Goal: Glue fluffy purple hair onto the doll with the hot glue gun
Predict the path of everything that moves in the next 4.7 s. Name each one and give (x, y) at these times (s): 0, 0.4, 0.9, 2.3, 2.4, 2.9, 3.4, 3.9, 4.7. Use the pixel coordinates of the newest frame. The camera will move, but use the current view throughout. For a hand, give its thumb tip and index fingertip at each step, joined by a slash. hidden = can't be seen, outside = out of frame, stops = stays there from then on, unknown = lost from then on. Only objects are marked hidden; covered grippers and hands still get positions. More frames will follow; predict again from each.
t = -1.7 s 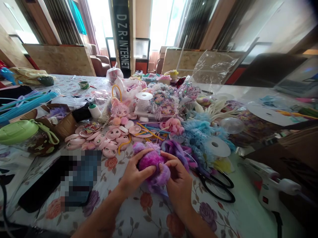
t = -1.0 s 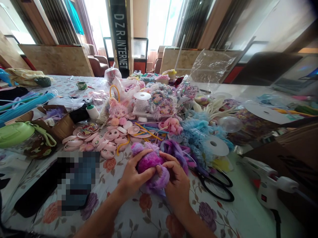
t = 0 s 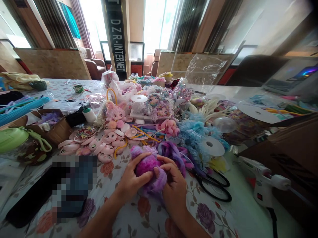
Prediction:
doll head ball with magenta fluffy hair: (148, 167) (148, 166) (149, 167) (149, 171) stops
left hand: (151, 172)/(151, 154) (151, 170)/(151, 154) (153, 171)/(152, 154) (152, 165)/(154, 157) (149, 162)/(155, 156) (156, 175)/(155, 157) (153, 168)/(155, 156) (153, 168)/(154, 158) (153, 171)/(154, 159)

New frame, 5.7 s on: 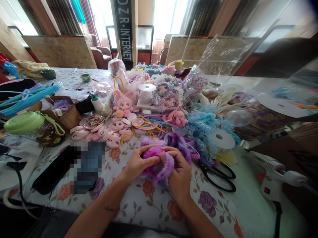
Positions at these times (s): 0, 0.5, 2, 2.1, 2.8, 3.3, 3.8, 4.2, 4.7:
doll head ball with magenta fluffy hair: (155, 159) (155, 160) (154, 158) (154, 158) (154, 159) (154, 159) (157, 147) (157, 145) (154, 148)
long fluffy purple yarn: (178, 146) (178, 145) (179, 146) (179, 146) (178, 146) (179, 147) (177, 155) (180, 152) (176, 151)
left hand: (161, 158)/(160, 147) (155, 149)/(161, 144) (161, 158)/(160, 144) (160, 157)/(160, 144) (161, 156)/(159, 145) (146, 144)/(158, 141) (131, 141)/(155, 133) (150, 156)/(149, 131) (143, 141)/(147, 131)
right hand: (162, 154)/(163, 157) (166, 152)/(164, 156) (163, 153)/(163, 158) (162, 153)/(163, 158) (162, 152)/(162, 157) (161, 151)/(162, 155) (185, 159)/(183, 153) (147, 164)/(145, 149) (174, 152)/(177, 145)

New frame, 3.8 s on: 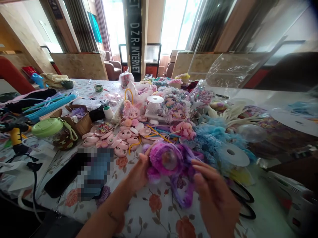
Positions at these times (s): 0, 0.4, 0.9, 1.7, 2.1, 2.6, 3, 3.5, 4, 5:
doll head ball with magenta fluffy hair: (165, 159) (165, 157) (162, 160) (144, 146) (151, 149) (157, 155) (162, 162) (161, 165) (163, 166) (164, 169)
long fluffy purple yarn: (186, 169) (190, 166) (184, 165) (185, 164) (183, 164) (189, 164) (186, 160) (193, 161) (194, 165) (198, 166)
left hand: (141, 151)/(163, 145) (159, 167)/(157, 142) (151, 151)/(155, 142) (147, 149)/(138, 135) (153, 154)/(145, 139) (161, 164)/(154, 142) (163, 163)/(159, 146) (154, 151)/(159, 149) (158, 154)/(161, 150) (158, 155)/(163, 153)
right hand: (195, 174)/(193, 168) (156, 176)/(154, 161) (183, 165)/(186, 159) (197, 183)/(186, 179) (192, 171)/(188, 168) (168, 163)/(165, 156) (172, 154)/(171, 158) (169, 162)/(166, 153) (163, 176)/(158, 173) (164, 178)/(161, 156)

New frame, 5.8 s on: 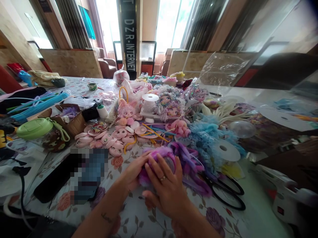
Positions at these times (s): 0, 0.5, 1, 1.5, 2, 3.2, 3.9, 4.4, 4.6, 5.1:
doll head ball with magenta fluffy hair: (159, 165) (161, 165) (160, 164) (158, 160) (159, 164) (158, 161) (155, 155) (162, 164) (160, 165) (155, 159)
long fluffy purple yarn: (189, 164) (189, 165) (191, 164) (182, 158) (190, 160) (188, 164) (189, 163) (185, 157) (184, 158) (181, 158)
left hand: (153, 154)/(158, 150) (153, 154)/(158, 150) (152, 154)/(156, 150) (149, 150)/(152, 145) (150, 150)/(154, 147) (147, 149)/(151, 145) (146, 149)/(149, 143) (159, 170)/(156, 151) (166, 180)/(158, 150) (164, 171)/(155, 146)
right hand: (144, 191)/(146, 167) (148, 192)/(147, 175) (159, 182)/(156, 163) (183, 161)/(180, 164) (169, 168)/(166, 153) (164, 185)/(160, 185) (166, 158)/(163, 160) (179, 155)/(174, 144) (175, 156)/(170, 154) (179, 159)/(177, 161)

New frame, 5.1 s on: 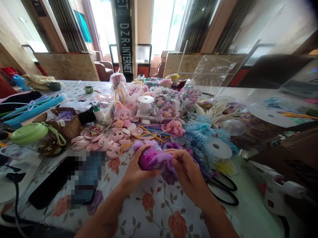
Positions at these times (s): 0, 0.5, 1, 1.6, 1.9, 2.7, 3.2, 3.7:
doll head ball with magenta fluffy hair: (151, 159) (150, 153) (149, 152) (150, 156) (156, 168) (158, 176) (159, 178) (158, 179)
left hand: (160, 171)/(151, 146) (153, 161)/(140, 139) (153, 162)/(140, 139) (147, 156)/(142, 144) (153, 161)/(153, 151) (159, 166)/(158, 158) (157, 161)/(159, 161) (160, 170)/(158, 160)
right hand: (173, 158)/(171, 160) (150, 190)/(144, 187) (144, 201)/(134, 196) (139, 196)/(132, 198) (166, 183)/(161, 170) (160, 183)/(156, 161) (163, 182)/(154, 169) (163, 177)/(152, 167)

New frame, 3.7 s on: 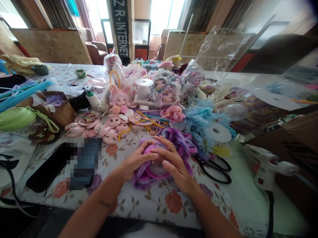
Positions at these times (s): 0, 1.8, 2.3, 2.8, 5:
doll head ball with magenta fluffy hair: (157, 162) (151, 140) stops
white hot glue gun: (268, 165) hidden hidden (178, 172) (210, 174)
left hand: (159, 153)/(157, 144) (141, 133)/(138, 131) stops

